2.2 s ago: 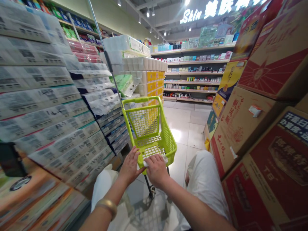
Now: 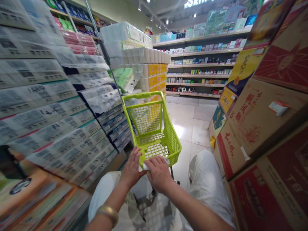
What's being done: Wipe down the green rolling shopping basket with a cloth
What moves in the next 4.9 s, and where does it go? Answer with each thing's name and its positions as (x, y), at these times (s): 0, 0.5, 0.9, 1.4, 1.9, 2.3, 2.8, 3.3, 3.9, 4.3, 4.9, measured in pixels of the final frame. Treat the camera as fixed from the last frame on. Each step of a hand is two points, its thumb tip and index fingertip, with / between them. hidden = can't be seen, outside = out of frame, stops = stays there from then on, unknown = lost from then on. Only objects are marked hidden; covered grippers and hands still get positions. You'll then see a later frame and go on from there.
green rolling shopping basket: (152, 131) (151, 128) (150, 129) (150, 128) (150, 130) (150, 133) (151, 133) (153, 132) (155, 136) stops
white cloth: (155, 164) (158, 163) (173, 155) (158, 162) (158, 163) (170, 160) (163, 163) (158, 169) (169, 169) (162, 172) (153, 179)
left hand: (146, 166)/(144, 154) (147, 167)/(144, 154) (147, 166)/(144, 154) (147, 164)/(144, 153) (146, 167)/(142, 156) (143, 169)/(141, 158) (146, 169)/(143, 158) (148, 173)/(145, 160) (147, 176)/(145, 162) (144, 176)/(142, 162) (137, 177)/(138, 159)
right hand: (148, 171)/(144, 165) (154, 170)/(148, 162) (175, 159)/(169, 152) (160, 166)/(155, 159) (152, 169)/(149, 165) (173, 162)/(168, 160) (165, 166)/(161, 163) (151, 176)/(148, 170) (169, 174)/(163, 169) (164, 176)/(159, 172) (160, 185)/(150, 177)

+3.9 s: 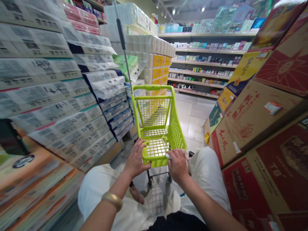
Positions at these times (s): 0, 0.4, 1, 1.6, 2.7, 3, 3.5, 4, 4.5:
white cloth: (169, 155) (163, 157) (156, 162) (169, 150) (167, 149) (161, 165) (160, 163) (163, 154) (168, 145)
left hand: (148, 160)/(148, 147) (145, 160)/(145, 147) (140, 161)/(143, 143) (156, 170)/(158, 163) (152, 169)/(154, 165) (152, 169)/(153, 167) stops
right hand: (169, 159)/(164, 155) (165, 161)/(160, 157) (161, 168)/(153, 160) (171, 155)/(164, 152) (169, 152)/(163, 149) (162, 169)/(155, 167) (161, 169)/(155, 166) (164, 160)/(157, 157) (169, 150)/(163, 149)

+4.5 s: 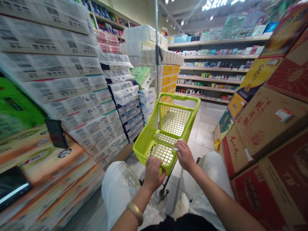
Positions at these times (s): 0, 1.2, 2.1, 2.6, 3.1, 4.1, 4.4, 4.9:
white cloth: (178, 147) (178, 145) (171, 162) (168, 164) (170, 160) (175, 148) (168, 166) (167, 166)
right hand: (178, 152)/(172, 150) (179, 148)/(173, 148) (173, 164)/(166, 163) (169, 169)/(163, 167) (170, 164)/(164, 162) (176, 153)/(171, 151) (170, 169)/(162, 166) (169, 171)/(161, 166)

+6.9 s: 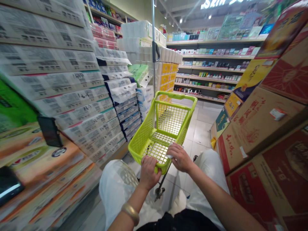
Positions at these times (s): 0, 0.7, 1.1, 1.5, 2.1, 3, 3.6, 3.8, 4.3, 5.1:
green rolling shopping basket: (164, 131) (166, 127) (170, 130) stops
white cloth: (170, 156) (166, 139) (162, 145) (161, 144) (165, 142) (159, 145) stops
left hand: (158, 167)/(158, 166) (143, 153)/(145, 155) (148, 142)/(148, 146) (154, 141)/(153, 146) (152, 142)/(151, 148) stops
right hand: (172, 158)/(166, 157) (167, 142)/(162, 140) (162, 149)/(157, 144) (163, 148)/(158, 144) (162, 146)/(159, 144) (161, 148)/(158, 146) (162, 145)/(160, 145) (164, 147)/(161, 145) (160, 149)/(156, 147) (163, 148)/(160, 146)

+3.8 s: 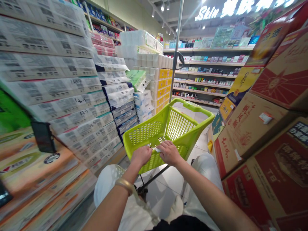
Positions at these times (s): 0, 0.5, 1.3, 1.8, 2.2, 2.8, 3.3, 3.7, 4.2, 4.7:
white cloth: (158, 150) (156, 151) (158, 150) (156, 151) (171, 142) (171, 142) (170, 143) (159, 151) (161, 150) (176, 140)
right hand: (160, 151)/(157, 150) (156, 153)/(153, 151) (160, 152)/(157, 151) (155, 153)/(152, 152) (171, 144)/(168, 144) (172, 144)/(169, 144) (172, 145)/(168, 145) (160, 154)/(156, 151) (162, 152)/(159, 150) (177, 143)/(173, 141)

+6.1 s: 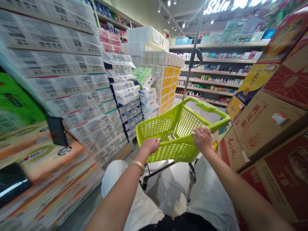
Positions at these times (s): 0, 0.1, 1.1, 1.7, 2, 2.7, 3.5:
green rolling shopping basket: (180, 132) (180, 131) (179, 132) (176, 133) (173, 134) (172, 134) (171, 135)
white cloth: (195, 132) (190, 133) (172, 136) (201, 133) (178, 139) (186, 137) (181, 139)
left hand: (158, 140)/(156, 145) (158, 140)/(156, 145) (168, 135)/(167, 139) (165, 137)/(164, 142) (164, 139)/(163, 143) (164, 140)/(162, 144) (163, 141)/(162, 145)
right hand: (194, 134)/(191, 133) (189, 135)/(186, 135) (172, 140)/(170, 138) (202, 135)/(199, 131) (181, 141)/(177, 138) (181, 141)/(177, 138) (177, 144)/(173, 139)

